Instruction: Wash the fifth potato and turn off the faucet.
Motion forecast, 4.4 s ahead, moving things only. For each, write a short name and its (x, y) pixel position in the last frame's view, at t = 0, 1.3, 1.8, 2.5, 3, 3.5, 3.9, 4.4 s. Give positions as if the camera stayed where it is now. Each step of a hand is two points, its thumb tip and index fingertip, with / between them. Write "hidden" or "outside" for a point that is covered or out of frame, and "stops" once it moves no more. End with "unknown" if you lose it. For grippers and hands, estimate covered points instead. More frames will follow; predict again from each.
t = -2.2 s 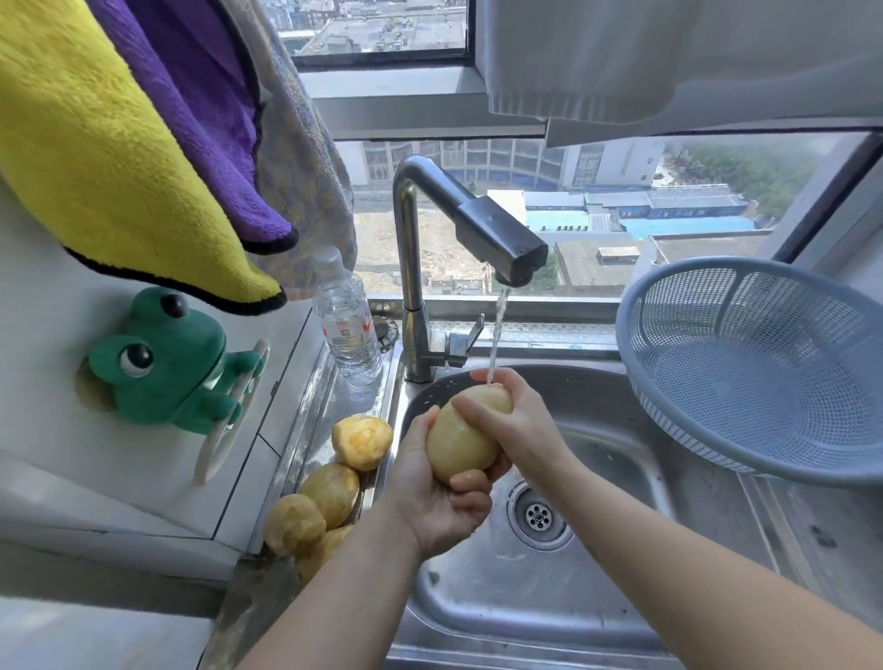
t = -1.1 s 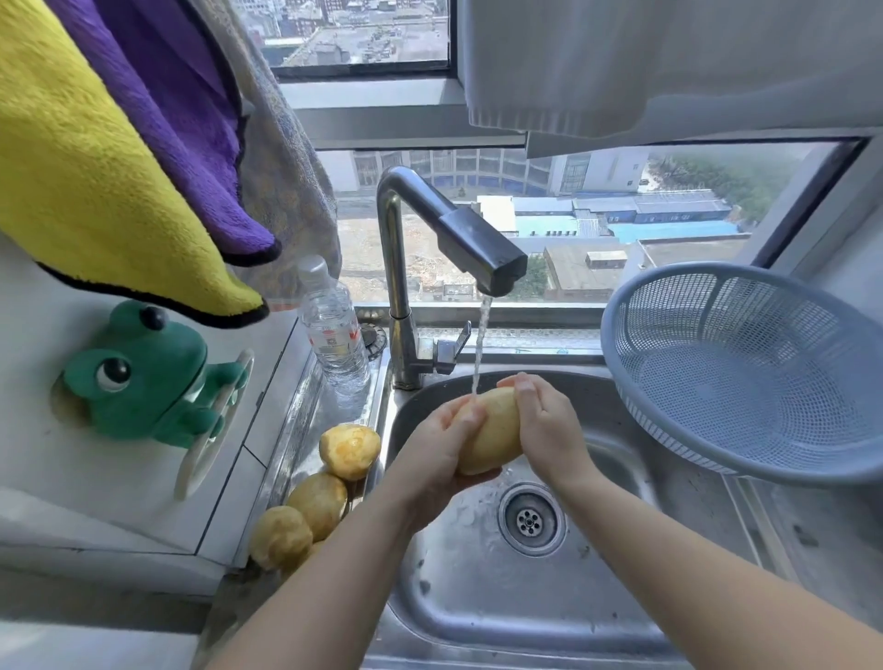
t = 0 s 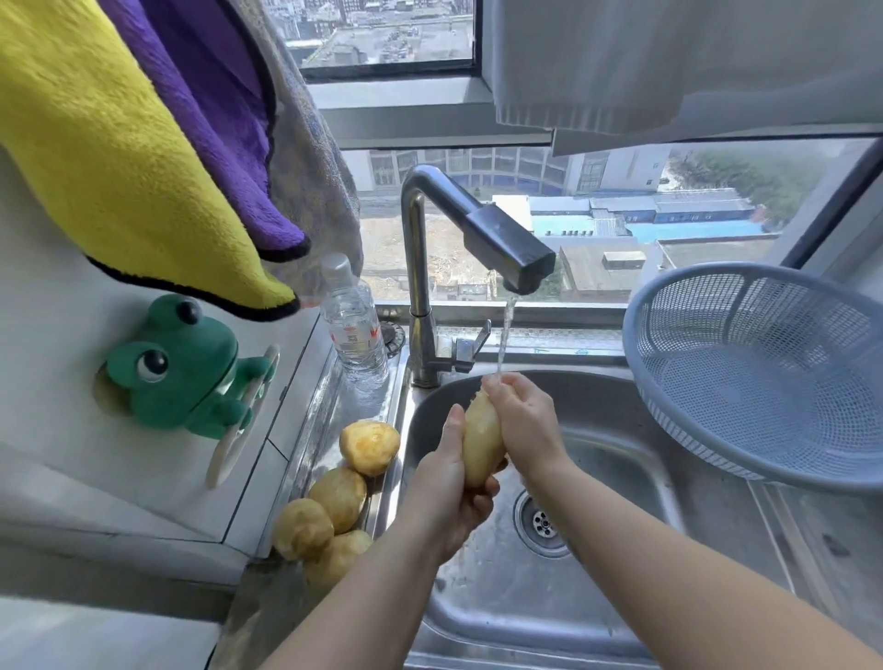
large oval potato: (481, 439) (539, 424) (525, 440) (524, 424) (530, 422) (528, 424) (533, 415) (538, 414)
left hand: (462, 403)/(497, 440) (501, 374)/(526, 370) (495, 376)/(522, 383) (497, 399)/(523, 378) (505, 390)/(530, 379) (492, 400)/(524, 387) (495, 399)/(505, 383) (503, 395)/(505, 391)
right hand: (482, 376)/(477, 390) (545, 404)/(532, 425) (508, 453)/(506, 436) (504, 455)/(509, 413) (509, 453)/(517, 409) (510, 456)/(521, 408) (516, 449)/(529, 401) (524, 450)/(532, 397)

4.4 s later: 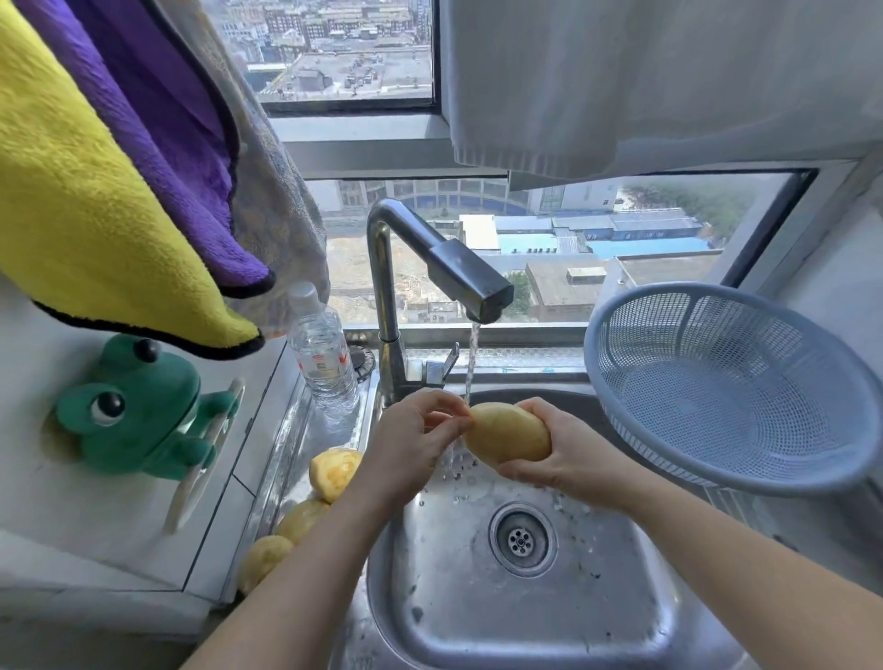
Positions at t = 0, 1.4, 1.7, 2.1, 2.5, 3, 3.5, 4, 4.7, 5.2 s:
large oval potato: (506, 435) (485, 443) (464, 425) (455, 418) (461, 423) (483, 428) (453, 423) (446, 425) (439, 433) (464, 417)
left hand: (472, 418)/(474, 414) (434, 394)/(488, 414) (481, 396)/(428, 376) (425, 375)/(464, 393) (445, 390)/(477, 398) (516, 432)/(485, 382) (444, 383)/(479, 404) (465, 392)/(492, 407) (441, 399)/(457, 417) (462, 376)/(485, 406)
right hand: (495, 471)/(500, 418) (490, 403)/(474, 448) (489, 391)/(458, 425) (451, 448)/(457, 382) (437, 398)/(457, 364) (478, 384)/(455, 409) (428, 428)/(448, 357) (434, 409)/(436, 377) (455, 366)/(436, 389) (448, 433)/(445, 371)

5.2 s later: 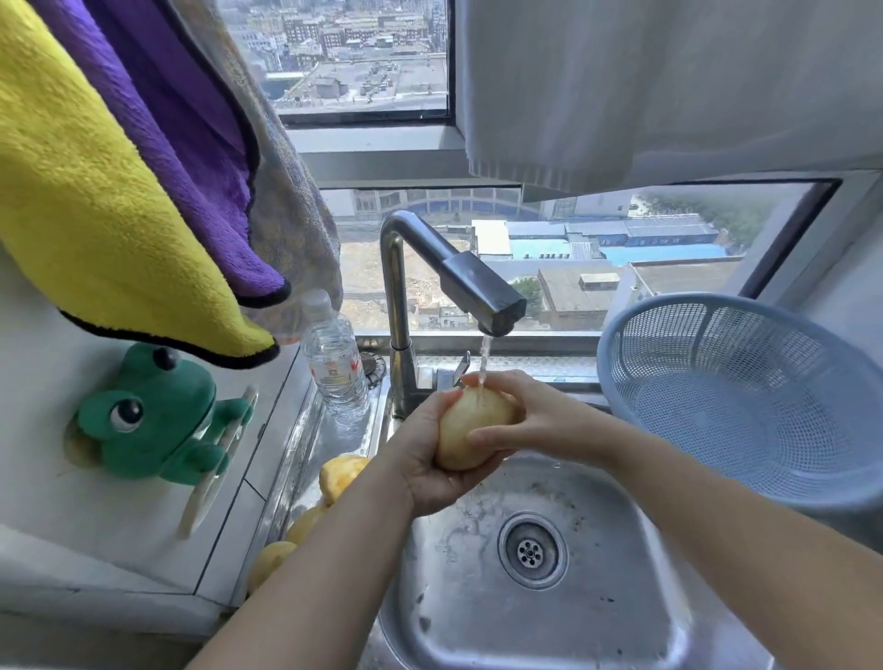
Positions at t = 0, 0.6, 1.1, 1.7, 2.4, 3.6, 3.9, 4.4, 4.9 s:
large oval potato: (475, 428) (485, 405) (488, 392) (488, 394) (490, 388) (437, 449) (483, 434) (449, 493) (418, 520)
left hand: (472, 387)/(496, 417) (486, 367)/(510, 395) (493, 351)/(523, 376) (487, 351)/(513, 379) (487, 345)/(517, 371) (416, 394)/(441, 414) (462, 387)/(501, 417) (467, 453)/(465, 477) (446, 496)/(408, 473)
right hand: (458, 445)/(456, 381) (482, 418)/(463, 364) (486, 399)/(469, 349) (485, 402)/(466, 350) (468, 392)/(464, 347) (455, 376)/(428, 382) (522, 381)/(496, 383) (496, 345)/(470, 360) (477, 340)/(448, 360)

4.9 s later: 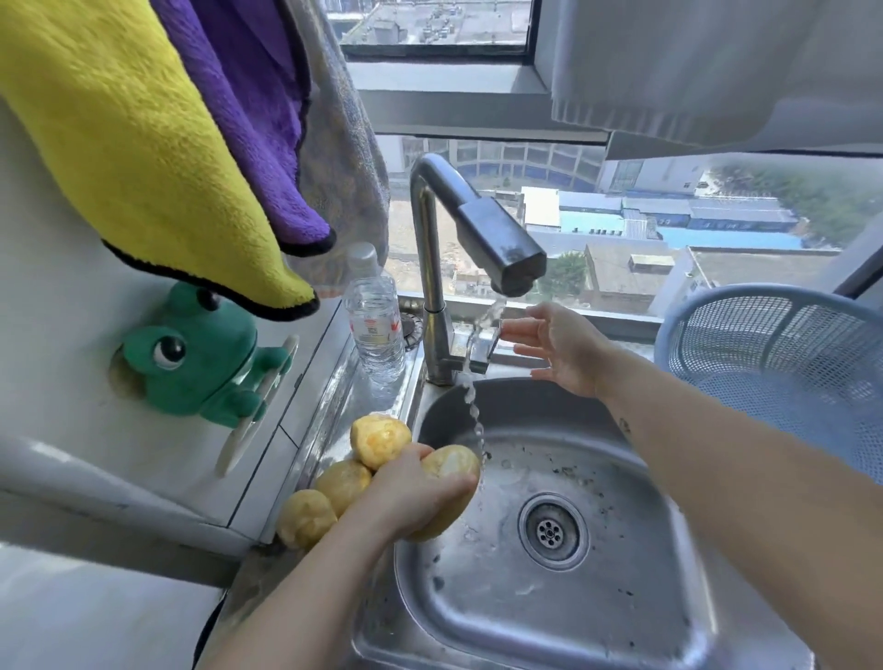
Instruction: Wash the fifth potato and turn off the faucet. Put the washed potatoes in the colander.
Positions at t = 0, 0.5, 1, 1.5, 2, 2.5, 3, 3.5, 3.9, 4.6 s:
large oval potato: (444, 489) (428, 483) (450, 488) (537, 482) (512, 537) (502, 529) (500, 525) (492, 518) (540, 503) (806, 500)
small yellow-brown potato: (306, 518) (306, 518) (306, 518) (306, 518) (306, 518) (306, 518) (299, 516) (295, 519) (403, 501) (696, 450)
oblong yellow potato: hidden (350, 570) (350, 570) (350, 570) (350, 570) (350, 570) (356, 566) (346, 563) (455, 551) (741, 421)
left hand: (476, 470)/(438, 441) (455, 462)/(415, 439) (482, 485)/(440, 437) (544, 537)/(517, 439) (379, 514)/(386, 452) (367, 594)/(369, 513) (338, 569)/(354, 523) (345, 575)/(345, 520) (485, 560)/(460, 517) (749, 409)/(745, 407)
right hand: (526, 313)/(491, 332) (502, 308)/(476, 325) (522, 378)/(509, 380) (532, 511)/(516, 475) (502, 564)/(495, 526) (495, 564)/(488, 513) (488, 558)/(486, 504) (478, 554)/(476, 501) (514, 552)/(512, 511) (842, 549)/(815, 470)

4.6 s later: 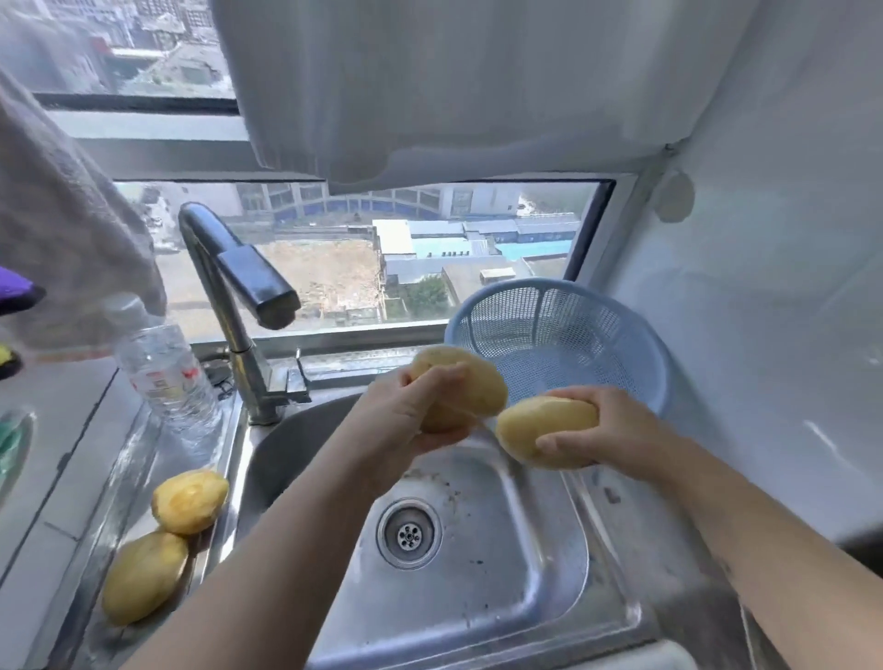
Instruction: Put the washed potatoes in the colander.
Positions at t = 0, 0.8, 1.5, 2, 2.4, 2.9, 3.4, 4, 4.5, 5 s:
large oval potato: (548, 431) (576, 382) (574, 392) (578, 383) (583, 381) stops
round yellow blotchy potato: (189, 500) (189, 500) (189, 500) (189, 500) (189, 500) (189, 500) (189, 500) (176, 524) (268, 493) (470, 517)
brownish oval potato: (143, 576) (143, 576) (143, 576) (143, 576) (143, 576) (143, 576) (153, 561) (129, 596) (220, 577) (399, 501)
small yellow-brown potato: (441, 413) (543, 357) stops
oblong yellow potato: (459, 381) (541, 324) (542, 326) (535, 330) stops
left hand: (463, 371)/(467, 371) (544, 306)/(538, 337) (546, 311)/(528, 332) (544, 319)/(524, 333) (552, 312)/(544, 316) (318, 513)/(319, 502) (180, 574)/(144, 527) (152, 603)/(111, 539) (240, 569)/(223, 530) (415, 516)/(393, 462)
right hand: (539, 455)/(533, 406) (584, 387)/(570, 343) (593, 405)/(576, 353) (587, 405)/(574, 343) (560, 362)/(567, 357) (350, 484)/(365, 496) (200, 537)/(204, 554) (157, 508)/(203, 525) (262, 487)/(270, 495) (462, 529)/(480, 521)

